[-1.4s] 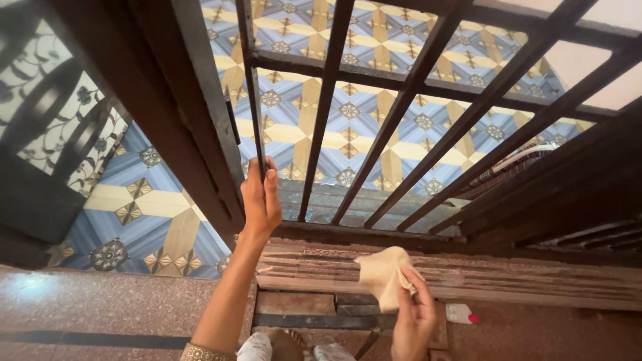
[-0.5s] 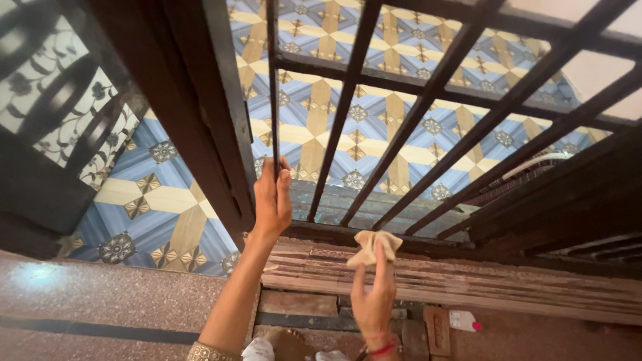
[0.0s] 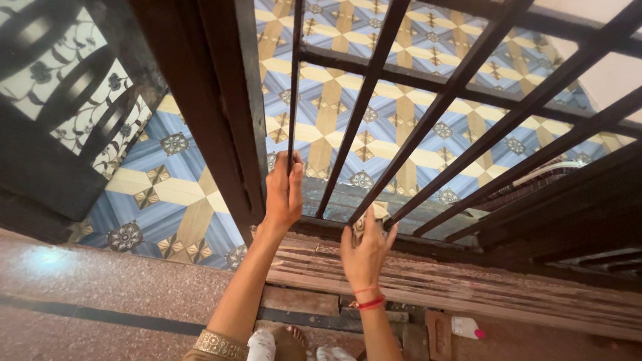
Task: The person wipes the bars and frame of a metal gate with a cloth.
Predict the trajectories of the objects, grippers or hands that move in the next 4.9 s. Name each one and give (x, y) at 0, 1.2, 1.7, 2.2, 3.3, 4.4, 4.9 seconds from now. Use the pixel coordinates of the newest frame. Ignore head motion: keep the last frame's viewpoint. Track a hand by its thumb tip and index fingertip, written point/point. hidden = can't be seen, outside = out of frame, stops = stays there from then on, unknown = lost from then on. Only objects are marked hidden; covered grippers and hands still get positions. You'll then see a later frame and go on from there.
beige cleaning cloth: (372, 217) (326, 227) (319, 224) (291, 232) (309, 230) (383, 240) (425, 252)
right hand: (347, 229)/(370, 204) (316, 242)/(340, 208) (309, 242)/(331, 212) (251, 261)/(267, 223) (285, 242)/(299, 211) (387, 249)/(387, 227) (424, 273)/(437, 236)

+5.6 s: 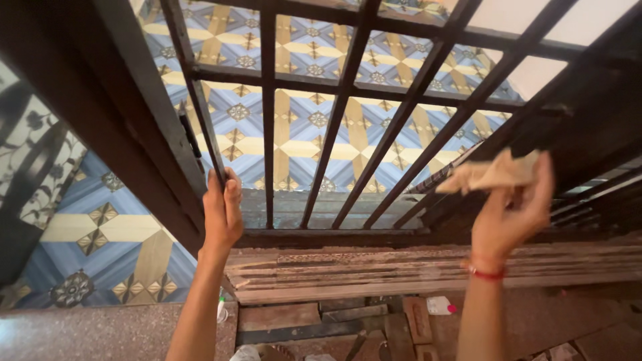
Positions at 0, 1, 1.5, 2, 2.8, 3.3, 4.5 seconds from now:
beige cleaning cloth: (492, 173) (453, 188) (438, 224) (387, 242) (357, 220) (357, 215) (298, 213)
right hand: (502, 175)/(545, 150) (456, 191)/(483, 178) (444, 234)/(458, 220) (385, 248)/(401, 230) (351, 226)/(351, 212) (346, 223)/(351, 206) (291, 226)/(297, 204)

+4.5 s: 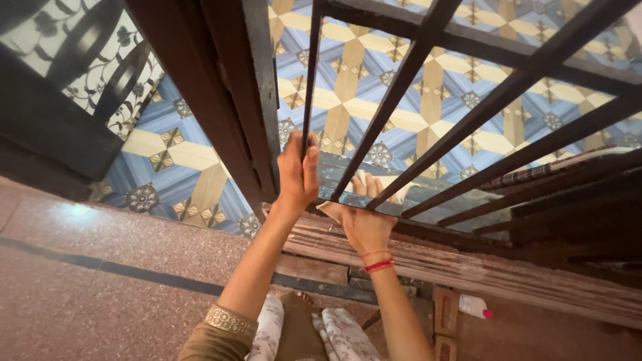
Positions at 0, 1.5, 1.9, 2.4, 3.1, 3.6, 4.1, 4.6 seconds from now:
beige cleaning cloth: (359, 193) (452, 209) (388, 197) (338, 176) (379, 193) (447, 210) (366, 191) (341, 173)
right hand: (348, 204)/(359, 182) (437, 207)/(451, 197) (374, 206)/(388, 184) (307, 191)/(311, 164) (371, 200)/(374, 183) (424, 215)/(438, 199) (356, 193)/(363, 175) (307, 198)/(309, 171)

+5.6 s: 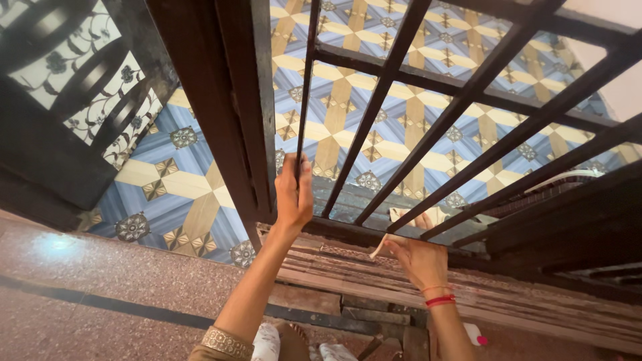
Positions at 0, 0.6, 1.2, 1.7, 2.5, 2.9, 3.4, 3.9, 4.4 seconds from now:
beige cleaning cloth: (413, 222) (359, 206) (329, 190) (335, 199) (427, 227) (435, 228) (403, 215) (338, 196) (332, 194)
right hand: (389, 241)/(398, 224) (330, 234)/(336, 221) (300, 223)/(300, 193) (307, 231)/(314, 215) (394, 253)/(395, 247) (405, 250)/(424, 222) (370, 242)/(379, 219) (305, 228)/(308, 199) (299, 227)/(301, 200)

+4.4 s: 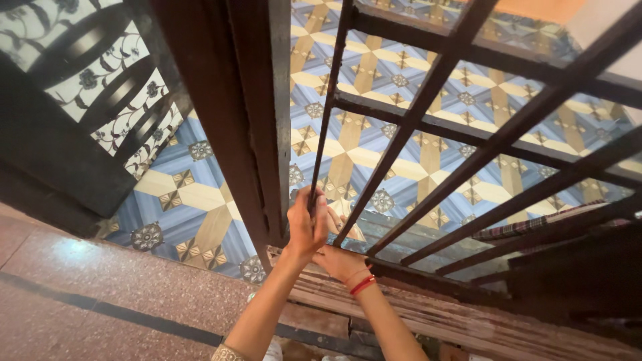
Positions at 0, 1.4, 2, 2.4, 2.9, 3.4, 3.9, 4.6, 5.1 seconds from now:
beige cleaning cloth: (343, 219) (402, 239) (350, 221) (363, 232) (434, 250) (403, 241) (354, 223) (363, 232) (434, 254)
right hand: (307, 250)/(312, 223) (364, 269)/(386, 230) (316, 252)/(319, 234) (330, 261)/(342, 241) (402, 279)/(415, 275) (364, 269)/(392, 240) (314, 249)/(326, 221) (322, 258)/(336, 253) (391, 278)/(419, 261)

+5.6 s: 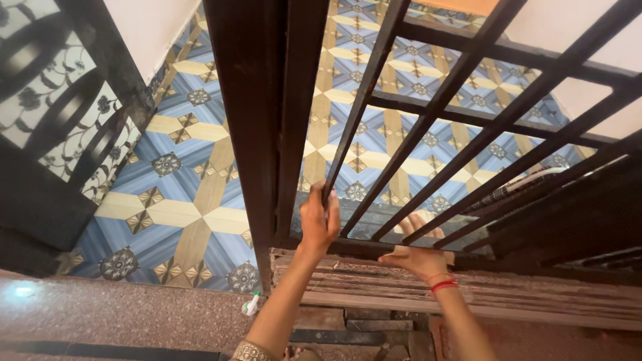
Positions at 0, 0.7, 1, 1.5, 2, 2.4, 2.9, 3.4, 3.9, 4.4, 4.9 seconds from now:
beige cleaning cloth: (418, 226) (350, 214) (356, 218) (420, 226) (447, 231) (429, 228) (381, 219) (353, 213) (355, 214) (408, 224) (449, 230)
right hand: (379, 261)/(402, 219) (313, 242)/(319, 218) (331, 257)/(325, 250) (389, 260)/(399, 233) (417, 271)/(432, 251) (395, 263)/(412, 231) (345, 254)/(361, 233) (315, 251)/(318, 227) (326, 252)/(326, 250) (381, 259)/(395, 235) (416, 266)/(431, 256)

